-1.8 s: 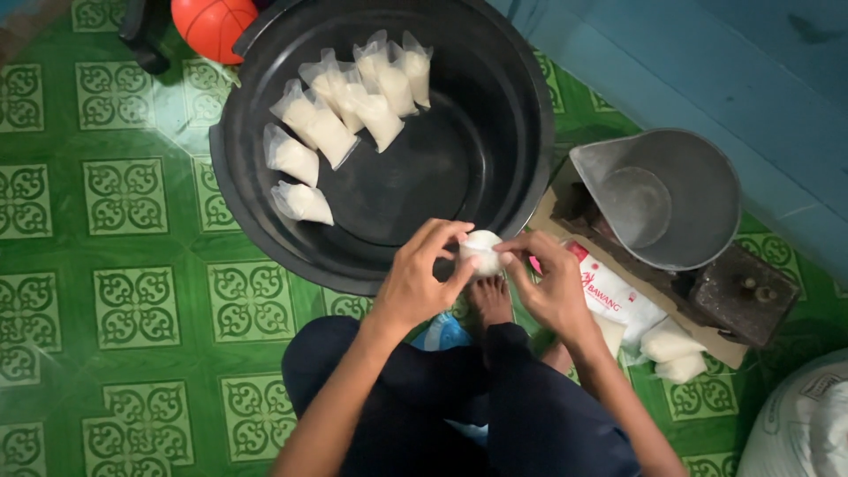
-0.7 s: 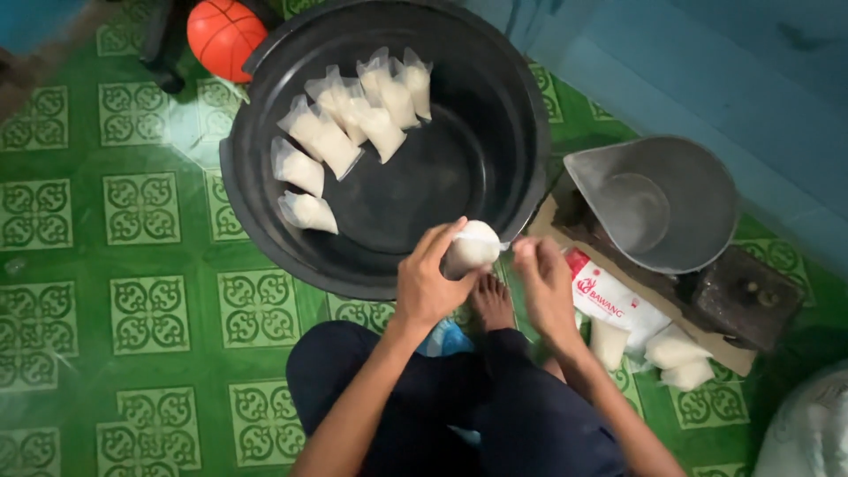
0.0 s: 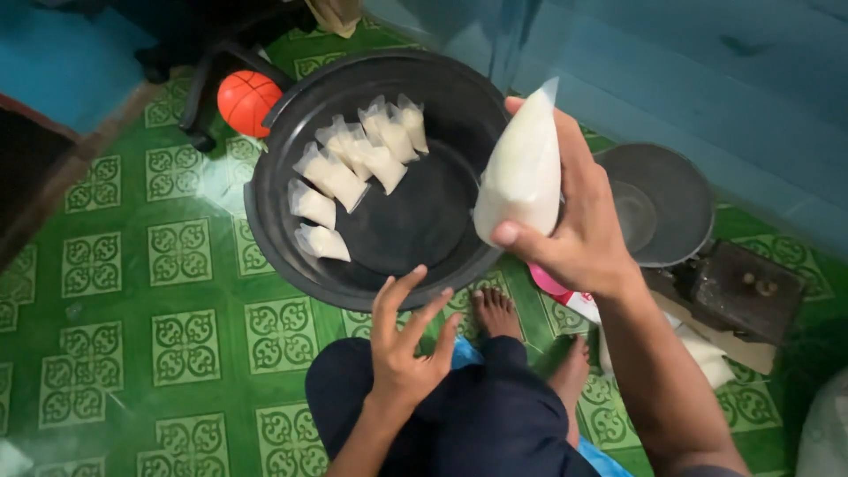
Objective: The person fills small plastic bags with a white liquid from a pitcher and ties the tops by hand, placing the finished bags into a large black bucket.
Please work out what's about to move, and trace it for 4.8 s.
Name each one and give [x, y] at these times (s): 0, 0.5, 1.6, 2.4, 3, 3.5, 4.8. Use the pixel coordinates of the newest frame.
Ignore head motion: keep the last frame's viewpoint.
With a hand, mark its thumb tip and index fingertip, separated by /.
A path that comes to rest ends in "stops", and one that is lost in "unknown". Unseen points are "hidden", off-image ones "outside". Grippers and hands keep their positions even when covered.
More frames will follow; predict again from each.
small plastic bag with white filling: [522, 172] [606, 330] [642, 390] [642, 390] [642, 390] hidden hidden
small plastic bag with white filling: [384, 166] [384, 166] [384, 166] [407, 180] [422, 215] [446, 267] [445, 302]
left hand: [457, 315]/[450, 293] [438, 324]/[428, 289] [433, 308]/[421, 293] [431, 319]/[430, 307] [419, 264]/[370, 226] [450, 288]/[440, 252] [466, 326]/[450, 284]
right hand: [498, 228]/[514, 106] [617, 321]/[601, 318] [495, 295]/[504, 266] [402, 148]/[404, 148] [416, 198]/[423, 195] [441, 262]/[430, 229] [447, 312]/[454, 313]

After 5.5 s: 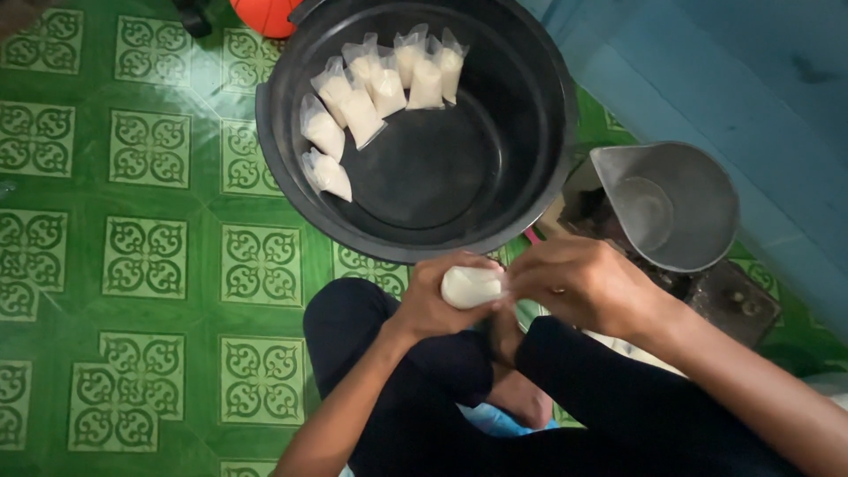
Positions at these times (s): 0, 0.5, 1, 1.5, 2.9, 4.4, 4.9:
small plastic bag with white filling: [472, 286] [470, 294] [472, 308] [458, 329] [494, 280] [489, 321] [509, 301]
left hand: [505, 307]/[497, 269] [490, 318]/[492, 277] [497, 330]/[493, 298] [486, 364]/[475, 341] [523, 291]/[495, 259] [499, 341]/[485, 327] [523, 320]/[501, 306]
right hand: [518, 293]/[512, 299] [516, 341]/[504, 243] [519, 313]/[522, 299] [492, 343]/[509, 322] [516, 289]/[514, 267] [537, 314]/[580, 318] [501, 282]/[500, 263]

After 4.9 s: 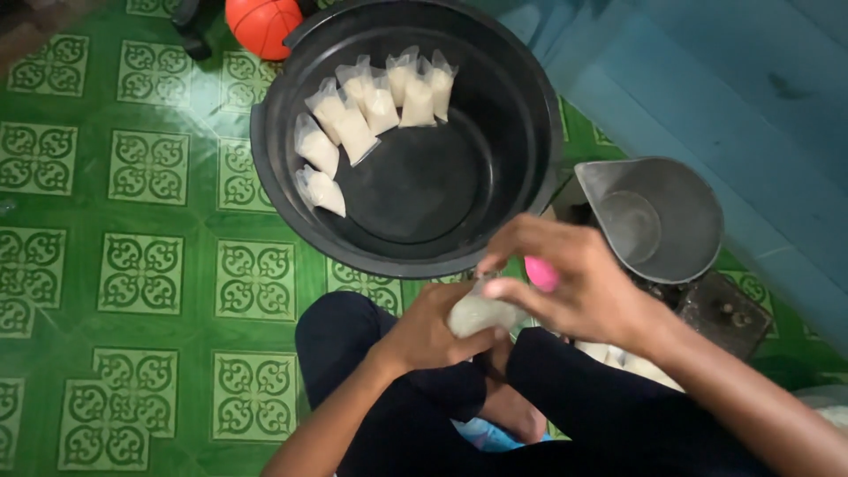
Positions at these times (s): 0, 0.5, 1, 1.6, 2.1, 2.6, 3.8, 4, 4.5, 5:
small plastic bag with white filling: [480, 313] [474, 324] [474, 341] [480, 284] [503, 249] [498, 247] [484, 270] [482, 273] [478, 275] [487, 301]
left hand: [505, 332]/[485, 318] [504, 346]/[486, 328] [494, 367]/[465, 353] [497, 312]/[502, 241] [493, 232]/[494, 228] [467, 247]/[467, 242] [460, 266]/[452, 262] [456, 265]/[449, 267] [452, 273]/[442, 293] [489, 309]/[446, 321]
right hand: [478, 295]/[479, 276] [489, 325]/[515, 318] [502, 320]/[542, 325] [512, 275]/[525, 283] [535, 235]/[533, 226] [508, 237]/[516, 236] [487, 268]/[499, 244] [503, 259]/[507, 268] [518, 271]/[517, 278] [518, 315]/[546, 327]

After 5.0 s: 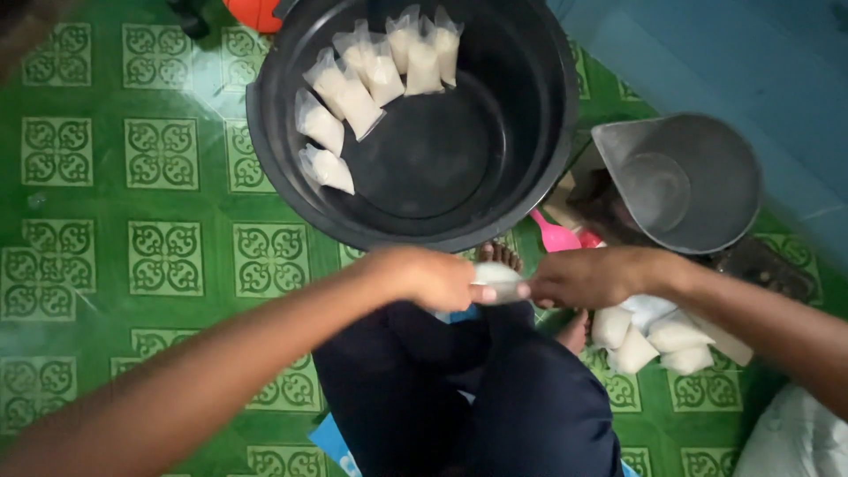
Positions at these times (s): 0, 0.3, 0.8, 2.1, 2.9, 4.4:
small plastic bag with white filling: [496, 281] [499, 292] [495, 241] [488, 251] [658, 196] [463, 220]
left hand: [496, 290]/[454, 302] [489, 282]/[465, 304] [474, 241]/[472, 236] [429, 262]/[432, 260] [637, 195]/[626, 199] [454, 226]/[457, 222]
right hand: [529, 294]/[558, 306] [520, 279]/[553, 291] [518, 261]/[520, 268] [513, 241]/[534, 243] [582, 235]/[576, 260] [472, 224]/[472, 216]

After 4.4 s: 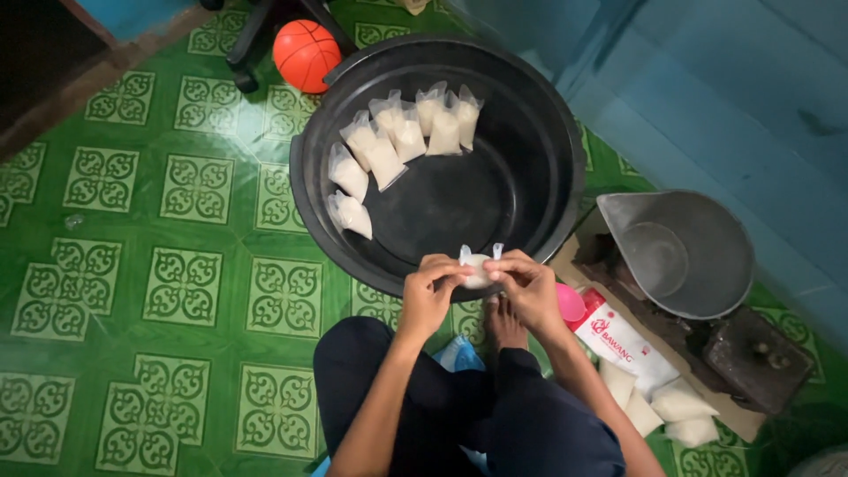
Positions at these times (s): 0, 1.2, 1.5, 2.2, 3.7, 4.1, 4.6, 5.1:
small plastic bag with white filling: [477, 270] [480, 285] [481, 290] [476, 295] stops
left hand: [469, 275]/[473, 272] [476, 277]/[463, 273] [474, 280]/[465, 270] [481, 295]/[470, 288] [456, 265]/[458, 283] [470, 286]/[469, 279] [465, 269]/[463, 281] [455, 257]/[455, 273]
right hand: [485, 275]/[485, 267] [470, 298]/[475, 273] [483, 279]/[479, 282] [495, 300]/[488, 301] [499, 288]/[497, 291] [489, 291]/[487, 285] [485, 292]/[493, 294] [493, 296]/[503, 301]

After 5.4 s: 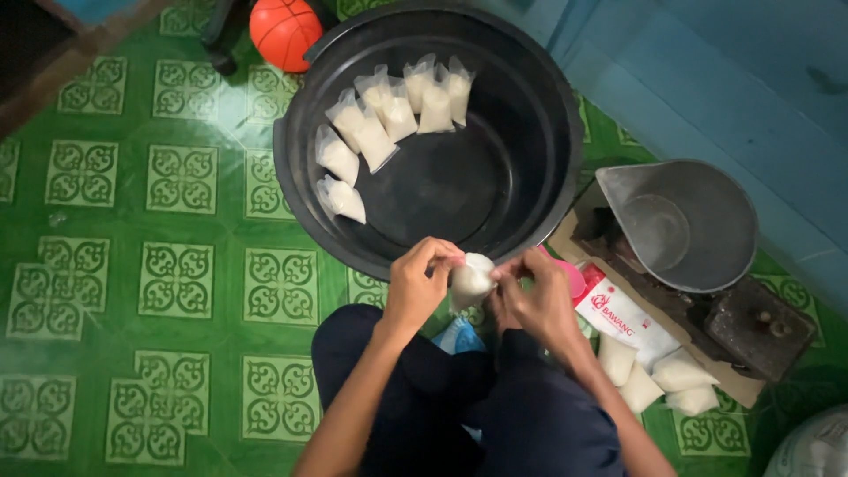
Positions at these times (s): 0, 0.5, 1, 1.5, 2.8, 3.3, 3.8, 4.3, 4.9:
left hand: [462, 251]/[455, 262] [483, 251]/[478, 260] [498, 269]/[483, 254] [466, 248]/[483, 267] [486, 253]/[485, 254] [474, 258]/[474, 261] [475, 258]/[469, 254] [476, 259]/[462, 229] [472, 270]/[456, 224]
right hand: [496, 276]/[509, 277] [497, 253]/[498, 258] [493, 247]/[499, 232] [506, 243]/[508, 253] [493, 252]/[492, 246] [482, 262]/[505, 240] [482, 257]/[486, 250] [488, 256]/[484, 253] [493, 266]/[481, 269]

